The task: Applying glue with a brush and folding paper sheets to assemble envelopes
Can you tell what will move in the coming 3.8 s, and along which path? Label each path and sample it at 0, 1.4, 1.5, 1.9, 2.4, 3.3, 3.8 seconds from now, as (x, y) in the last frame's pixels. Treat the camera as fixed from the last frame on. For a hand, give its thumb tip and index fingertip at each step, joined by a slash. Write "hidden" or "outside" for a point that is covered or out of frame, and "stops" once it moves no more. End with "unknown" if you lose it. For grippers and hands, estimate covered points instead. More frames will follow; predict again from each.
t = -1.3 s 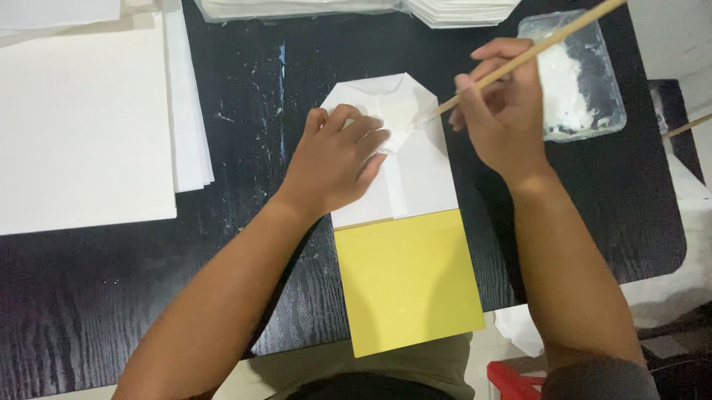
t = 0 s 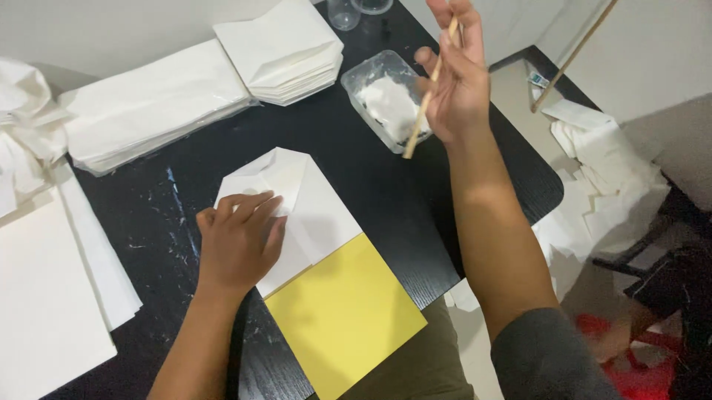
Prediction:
wooden-handled glue brush: (444, 49) (391, 103) (382, 110) (389, 104) (406, 99) (392, 114) (392, 114)
left hand: (279, 221)/(280, 203) (273, 217)/(267, 194) (274, 217)/(268, 196) (273, 217)/(265, 198) (272, 215)/(265, 196) (257, 200)/(240, 183) (262, 211)/(257, 200)
right hand: (442, 38)/(449, 3) (373, 95)/(379, 59) (358, 102)/(366, 62) (359, 110)/(367, 78) (401, 92)/(393, 79) (288, 198)/(266, 163) (283, 197)/(270, 188)

